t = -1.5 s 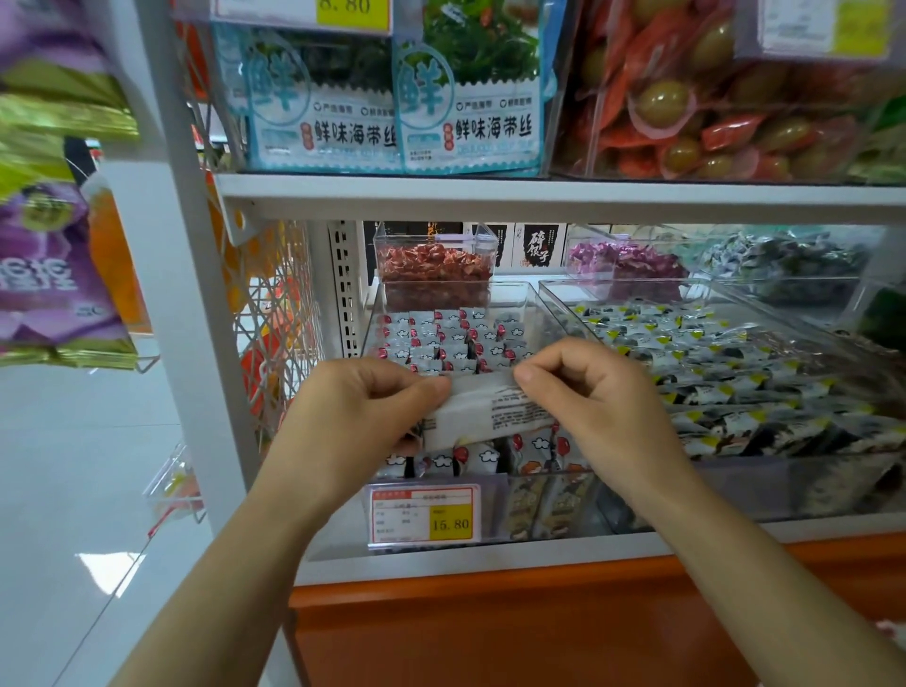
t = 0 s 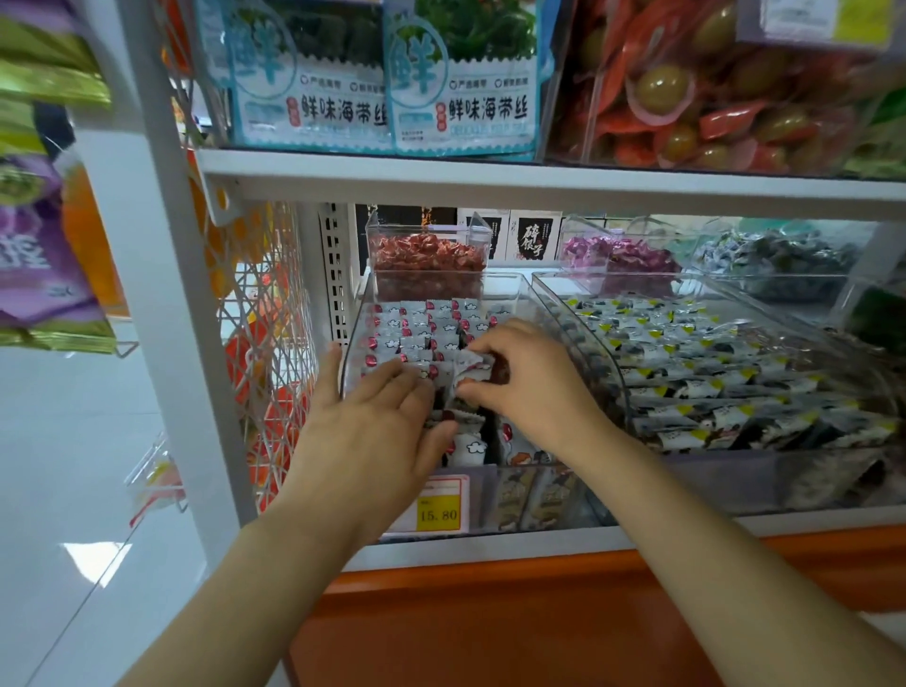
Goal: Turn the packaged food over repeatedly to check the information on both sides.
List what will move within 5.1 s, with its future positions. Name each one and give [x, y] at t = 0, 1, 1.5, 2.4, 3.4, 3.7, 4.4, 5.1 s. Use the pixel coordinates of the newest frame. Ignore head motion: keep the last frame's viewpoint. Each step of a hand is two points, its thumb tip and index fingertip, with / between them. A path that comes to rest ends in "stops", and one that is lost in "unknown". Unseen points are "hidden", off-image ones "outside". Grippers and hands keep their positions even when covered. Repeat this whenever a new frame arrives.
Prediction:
small white cartoon snack packet: hidden hidden [463, 360] [468, 364] [495, 364] [476, 369] [492, 365] [483, 367]
left hand: [454, 414]/[433, 380] [440, 400]/[435, 354] [422, 395]/[427, 356] [386, 346]/[413, 371] [432, 382]/[434, 336] [398, 347]/[417, 352] [406, 363]/[422, 366] [412, 377]/[433, 330]
right hand: [452, 379]/[463, 337] [436, 368]/[438, 370] [462, 323]/[466, 328] [548, 351]/[534, 364] [565, 344]/[565, 351] [543, 359]/[525, 355] [564, 340]/[550, 361] [553, 365]/[547, 317]

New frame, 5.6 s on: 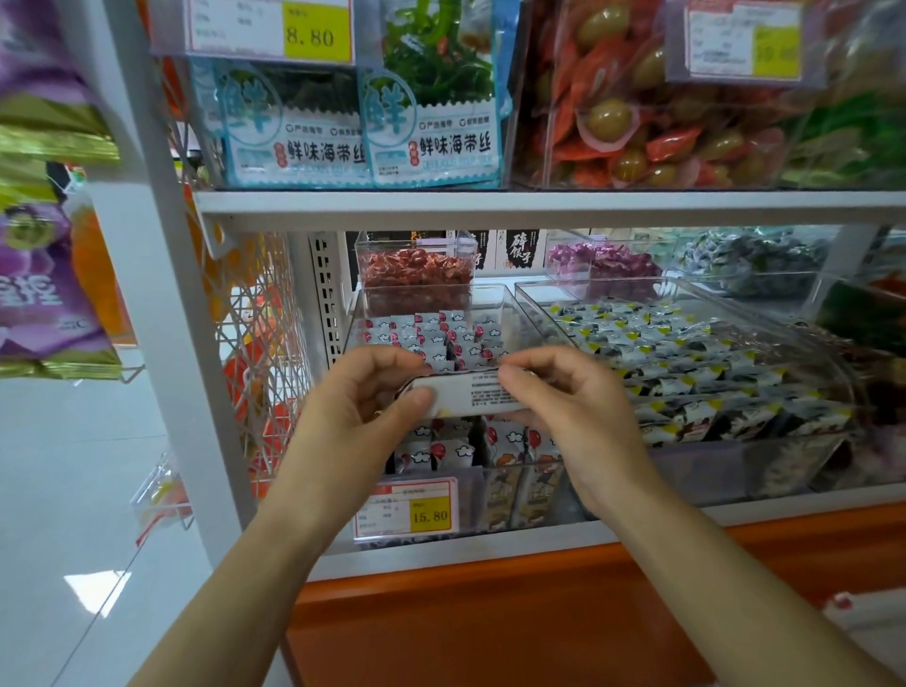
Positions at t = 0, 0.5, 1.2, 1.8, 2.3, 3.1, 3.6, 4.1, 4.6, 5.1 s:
small white cartoon snack packet: [467, 394] [481, 397] [467, 354] hidden hidden hidden hidden hidden hidden hidden
small white cartoon snack packet: hidden hidden hidden hidden [444, 351] [468, 379] [479, 370] [477, 384] [477, 395] [482, 424]
left hand: [430, 391]/[428, 365] [440, 396]/[471, 365] [406, 402]/[402, 361] [412, 403]/[403, 367] [392, 396]/[390, 361] [384, 369]/[416, 386] [388, 360]/[394, 413] [394, 366]/[403, 407] [435, 406]/[439, 355] [449, 408]/[434, 420]
right hand: [495, 371]/[494, 364] [506, 359]/[509, 379] [451, 338]/[466, 307] [455, 337]/[428, 351] [438, 315]/[439, 320] [532, 349]/[520, 364] [547, 339]/[530, 342] [537, 359]/[538, 353] [510, 374]/[504, 362] [497, 380]/[496, 387]

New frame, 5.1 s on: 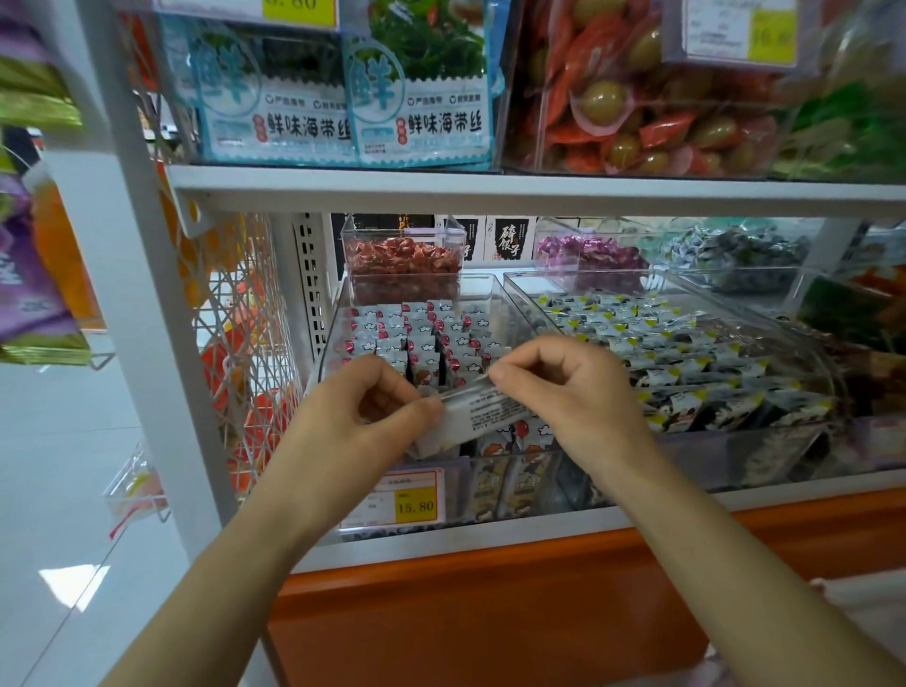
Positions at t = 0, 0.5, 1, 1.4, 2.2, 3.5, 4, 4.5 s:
small white cartoon snack packet: [470, 414] [473, 397] [490, 306] [488, 311] hidden hidden hidden hidden
small white cartoon snack packet: hidden hidden hidden hidden hidden [436, 316] [470, 354] [463, 355]
left hand: [436, 397]/[420, 409] [447, 407]/[442, 376] [437, 351]/[424, 331] [454, 369]/[441, 373] [410, 378]/[397, 348] [394, 365]/[398, 333] [396, 351]/[417, 352] [378, 341]/[391, 378]
right hand: [485, 369]/[484, 376] [503, 349]/[493, 360] [506, 301]/[518, 283] [491, 300]/[504, 280] [450, 324]/[421, 340] [460, 275]/[459, 286] [533, 328]/[522, 331] [529, 341]/[518, 341]

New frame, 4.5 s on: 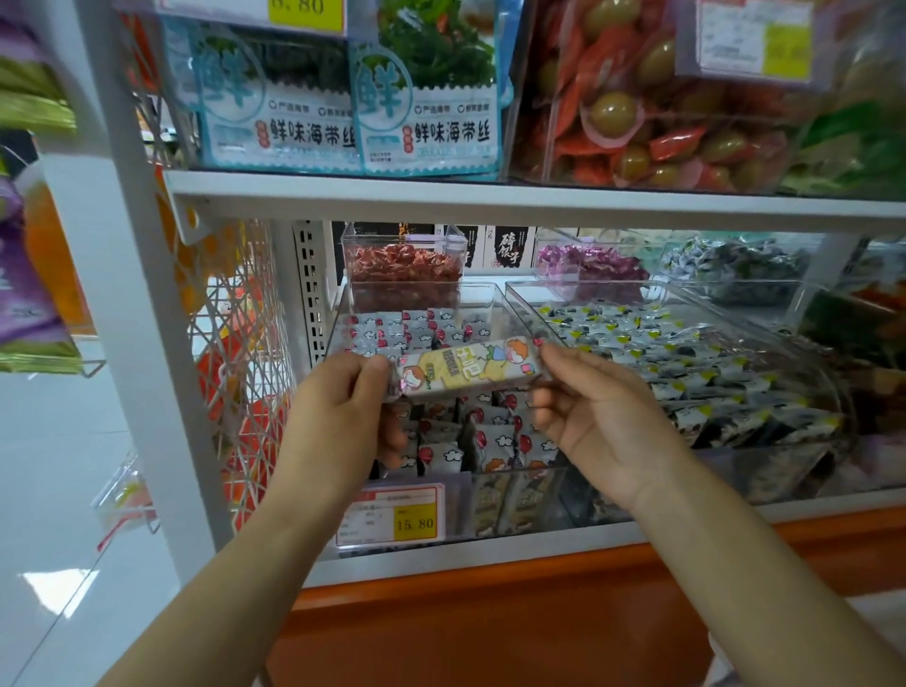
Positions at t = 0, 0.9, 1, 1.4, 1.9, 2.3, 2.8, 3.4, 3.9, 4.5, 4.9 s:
small white cartoon snack packet: [466, 368] [477, 365] [472, 363] [476, 364] [468, 371] [457, 371] [465, 386] [482, 397] [520, 340] [459, 317] hidden
left hand: [379, 352]/[392, 391] [417, 366]/[420, 348] [407, 358]/[418, 352] [408, 367]/[417, 353] [394, 352]/[406, 340] [409, 376]/[402, 350] [428, 371]/[435, 337] [445, 387]/[450, 343] [433, 351]/[425, 358] [445, 391]/[450, 376] [437, 392]/[444, 394]
right hand: [534, 355]/[522, 354] [545, 338]/[524, 338] [541, 348]/[520, 345] [547, 342]/[531, 364] [531, 358]/[523, 341] [522, 360]/[521, 319] [499, 370]/[492, 361] [510, 360]/[510, 373] [531, 321]/[551, 305] [459, 295]/[476, 282] [413, 345]/[420, 348]

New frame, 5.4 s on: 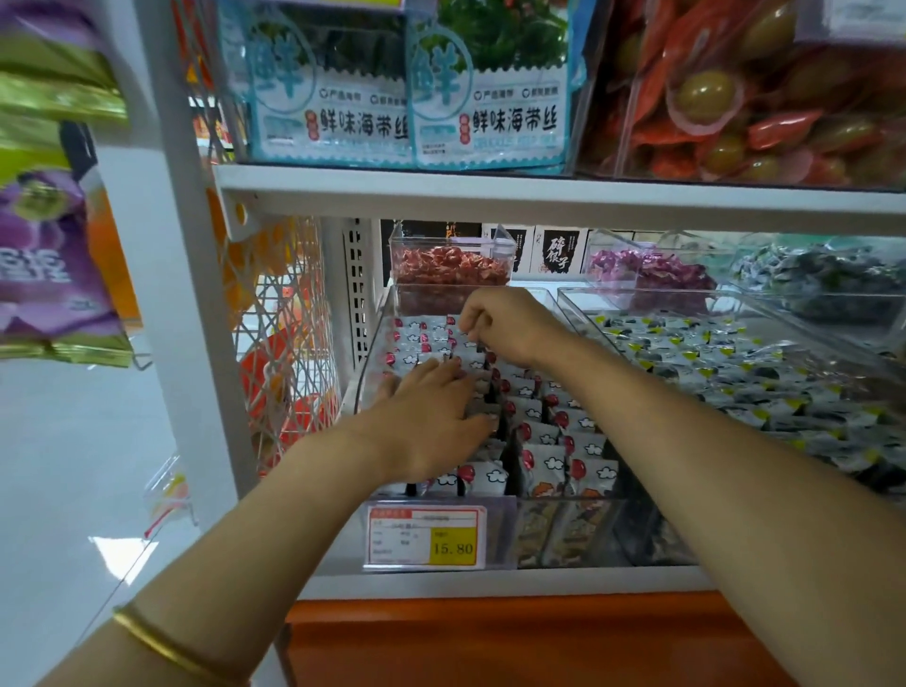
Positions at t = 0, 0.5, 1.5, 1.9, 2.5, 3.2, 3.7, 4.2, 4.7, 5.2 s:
small white cartoon snack packet: hidden [469, 339] [509, 383] [511, 384] [508, 377] [511, 392] [503, 392] [505, 400] [504, 417] [499, 398]
left hand: [488, 409]/[480, 380] [460, 395]/[452, 384] [445, 385]/[448, 356] [429, 376]/[435, 382] [440, 397]/[454, 386] [436, 391]/[463, 376] [419, 380]/[451, 392] [450, 390]/[465, 366] [456, 380]/[466, 392] [445, 360]/[454, 389]
right hand: [484, 324]/[461, 328] [475, 307]/[474, 315] [583, 351]/[573, 354] [589, 369]/[565, 369] [586, 383]/[583, 360] [574, 365]/[571, 397] [588, 372]/[576, 394] [553, 378]/[554, 364] [532, 389]/[550, 391] [521, 395]/[528, 367]

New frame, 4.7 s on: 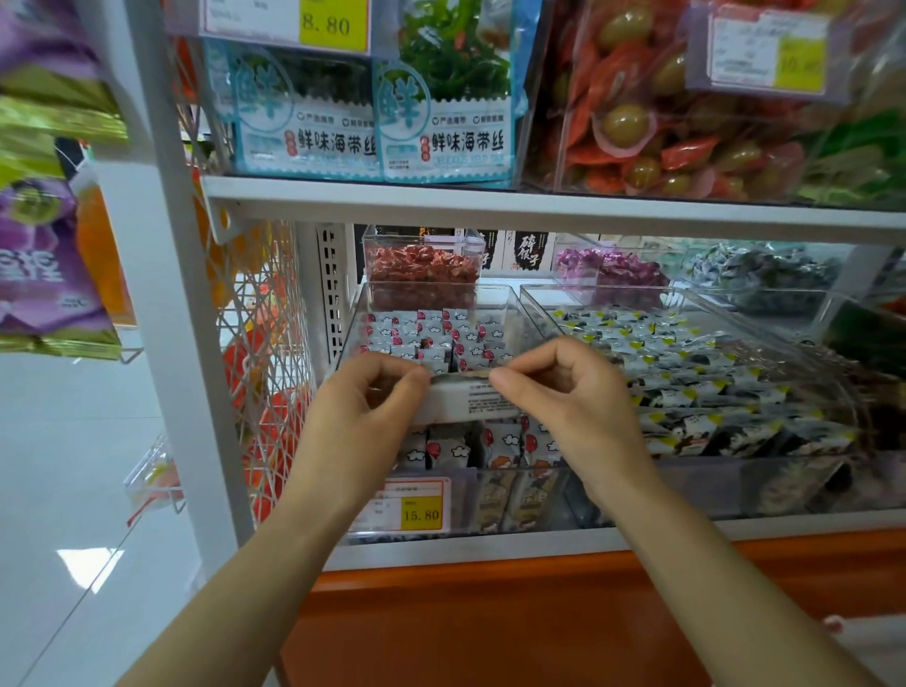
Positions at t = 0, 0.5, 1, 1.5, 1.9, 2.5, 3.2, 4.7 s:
small white cartoon snack packet: [464, 398] [461, 382] [511, 324] [471, 307] hidden hidden hidden hidden
left hand: [422, 367]/[431, 377] [413, 349]/[421, 375] [455, 347]/[442, 346] [448, 366]/[434, 384] [444, 373]/[440, 353] [440, 373]/[427, 351] [409, 363]/[427, 373] [405, 382]/[423, 383]
right hand: [488, 373]/[504, 375] [479, 379]/[485, 354] [524, 314]/[548, 297] [471, 294]/[484, 280] [431, 336]/[426, 343] [429, 318]/[433, 316] [529, 339]/[520, 342] [541, 345]/[542, 362]

